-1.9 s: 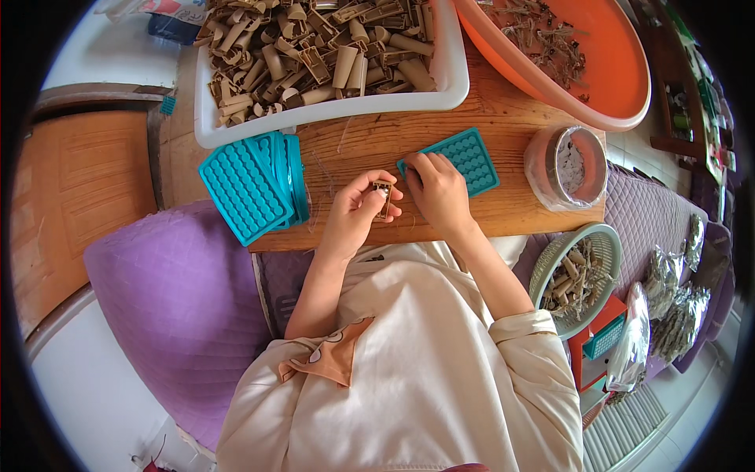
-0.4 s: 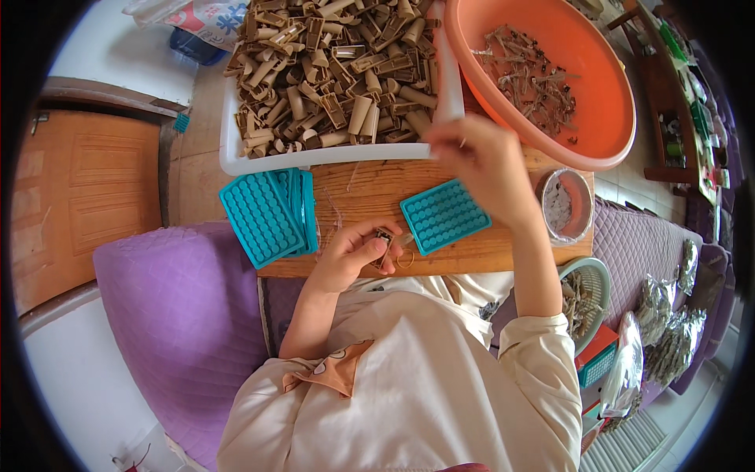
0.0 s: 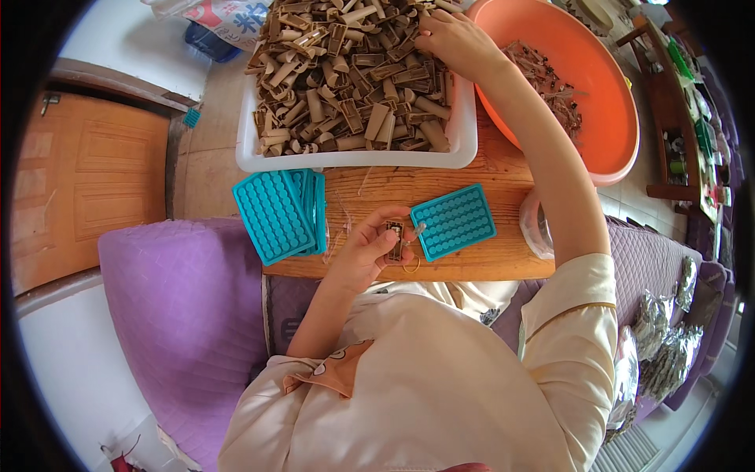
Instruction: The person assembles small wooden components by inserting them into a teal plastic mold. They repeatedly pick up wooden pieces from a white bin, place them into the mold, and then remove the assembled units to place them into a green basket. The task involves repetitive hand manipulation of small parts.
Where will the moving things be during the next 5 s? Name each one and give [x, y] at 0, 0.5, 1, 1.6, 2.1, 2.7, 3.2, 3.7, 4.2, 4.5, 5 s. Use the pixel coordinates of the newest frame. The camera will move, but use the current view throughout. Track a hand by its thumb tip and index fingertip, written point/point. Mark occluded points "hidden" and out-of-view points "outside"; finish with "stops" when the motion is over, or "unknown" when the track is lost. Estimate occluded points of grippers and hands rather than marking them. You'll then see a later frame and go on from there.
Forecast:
brown casing half with LED bulb: [394, 241] [406, 212] [431, 218] [443, 226] [449, 226] [427, 212] [439, 219] [449, 241] [456, 250] [452, 244] [454, 252]
brown casing cover half: hidden [463, 117] [442, 224] [444, 234] [449, 231] [430, 213] [442, 220] [452, 242] [459, 251] [455, 245] [456, 252]
left hand: [391, 231]/[403, 212] [391, 206]/[402, 180] [436, 234]/[436, 198] [463, 248]/[454, 209] [465, 245]/[464, 220] [413, 197]/[435, 189] [422, 201]/[449, 202] [436, 219]/[461, 226] [447, 233]/[469, 227] [446, 224]/[464, 223] [453, 234]/[466, 228]
right hand: [425, 38]/[419, 29] [455, 142]/[450, 108] [445, 242]/[455, 216] [439, 243]/[452, 223] [433, 246]/[443, 227] [551, 208]/[554, 202] [575, 212]/[575, 202] [472, 229]/[472, 218] [477, 238]/[477, 232] [471, 235]/[474, 231] [469, 237]/[478, 234]

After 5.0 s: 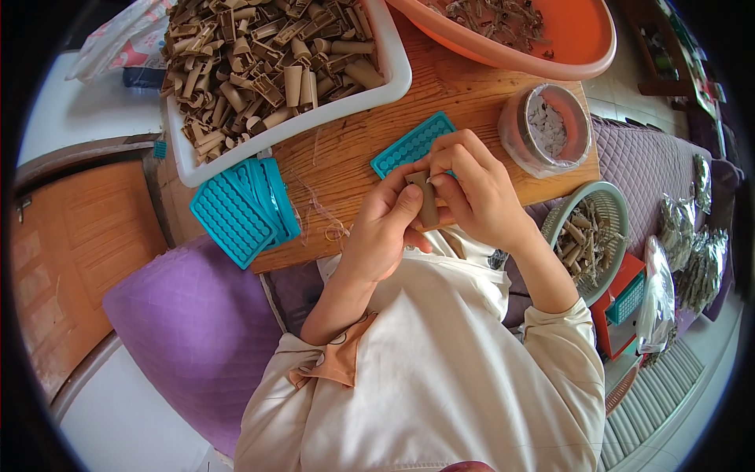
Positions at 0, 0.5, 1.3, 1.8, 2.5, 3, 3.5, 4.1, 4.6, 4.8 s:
brown casing half with LED bulb: [422, 199] [446, 185] hidden hidden hidden hidden hidden hidden hidden hidden
brown casing cover half: [426, 199] [451, 188] hidden hidden hidden hidden hidden hidden hidden hidden
small white switch piece: [429, 179] [461, 192] hidden hidden hidden hidden hidden hidden hidden hidden
teal plastic tray: [415, 150] [415, 150] [428, 150] [430, 153] [218, 208] [227, 197] [236, 194] [232, 188] [232, 194] [235, 194]
green basket of assembled units: [583, 242] [583, 242] [585, 250] [578, 244] [618, 234] [614, 232] [615, 232] [613, 230] [622, 233] [621, 237]
left hand: [414, 179]/[433, 167] [456, 200]/[457, 167] [419, 187]/[411, 138] [421, 186]/[414, 138] [221, 217]/[191, 219] [241, 201]/[196, 200] [254, 203]/[209, 181] [246, 193]/[195, 178] [250, 189]/[196, 181] [252, 184]/[195, 176]
right hand: [437, 177]/[444, 170] [466, 186]/[466, 163] [558, 285]/[561, 293] [542, 275]/[533, 268] [579, 248]/[577, 247] [578, 250]/[570, 246] [587, 280]/[584, 291] [592, 265]/[601, 260] [620, 274]/[620, 272] [617, 279]/[616, 278]

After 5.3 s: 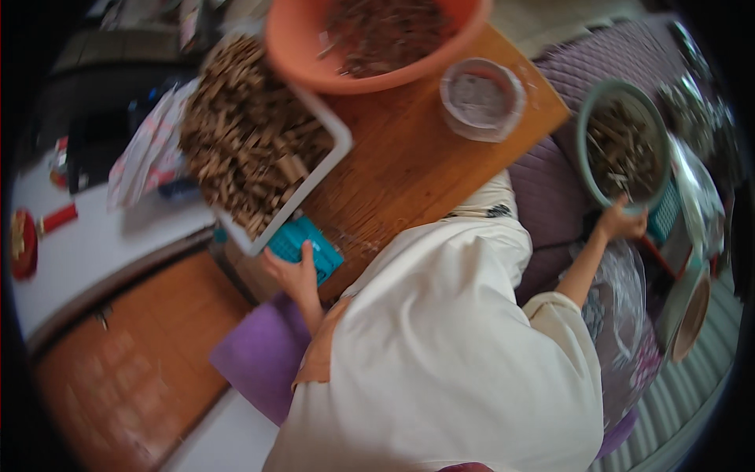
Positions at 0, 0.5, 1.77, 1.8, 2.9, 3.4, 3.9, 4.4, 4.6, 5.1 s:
teal plastic tray: [293, 250] [290, 257] [287, 265] [287, 265] [291, 257] [293, 257] [288, 273] [289, 279] [287, 282] [280, 288]
stack of teal plastic trays: [303, 247] [303, 247] [296, 260] [296, 261] [301, 254] [301, 254] [297, 270] [297, 276] [295, 278] [289, 284]
teal plastic tray: hidden hidden hidden hidden hidden hidden [311, 244] [308, 249] [309, 250] [309, 260]
left hand: [308, 243]/[264, 247] [315, 249]/[272, 248] [301, 263]/[269, 260] [301, 264]/[268, 260] [316, 256]/[272, 247] [318, 255]/[268, 243] [311, 272]/[261, 261] [313, 275]/[266, 266] unknown
right hand: [624, 192]/[645, 208] [616, 190]/[608, 190] [612, 191]/[604, 194] [611, 191]/[604, 194] [606, 193]/[598, 193] [536, 185]/[535, 180] [330, 243]/[334, 232] [322, 246]/[325, 240] [326, 243]/[329, 237] [326, 244]/[322, 239]

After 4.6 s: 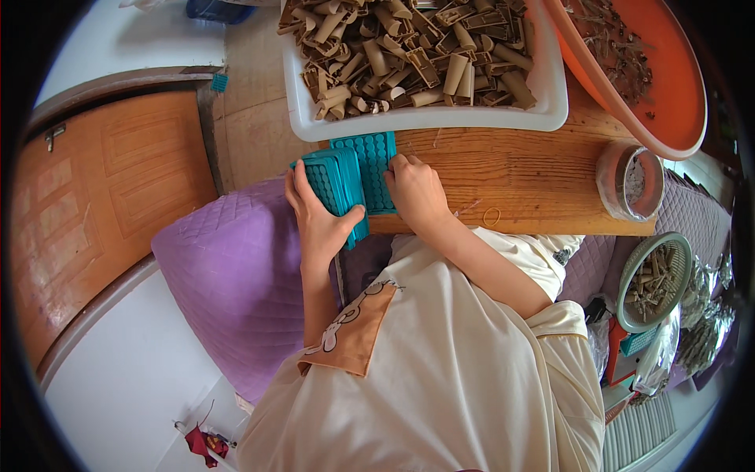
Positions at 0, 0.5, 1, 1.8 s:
teal plastic tray: [320, 196] [308, 200] [335, 189] [348, 172]
stack of teal plastic trays: [332, 196] [321, 200] [347, 189] [361, 175]
teal plastic tray: [370, 171] [369, 186] [470, 193] [507, 181]
right hand: [393, 174]/[399, 170] [395, 178]/[395, 169] [507, 187]/[509, 188] [534, 183]/[537, 187]

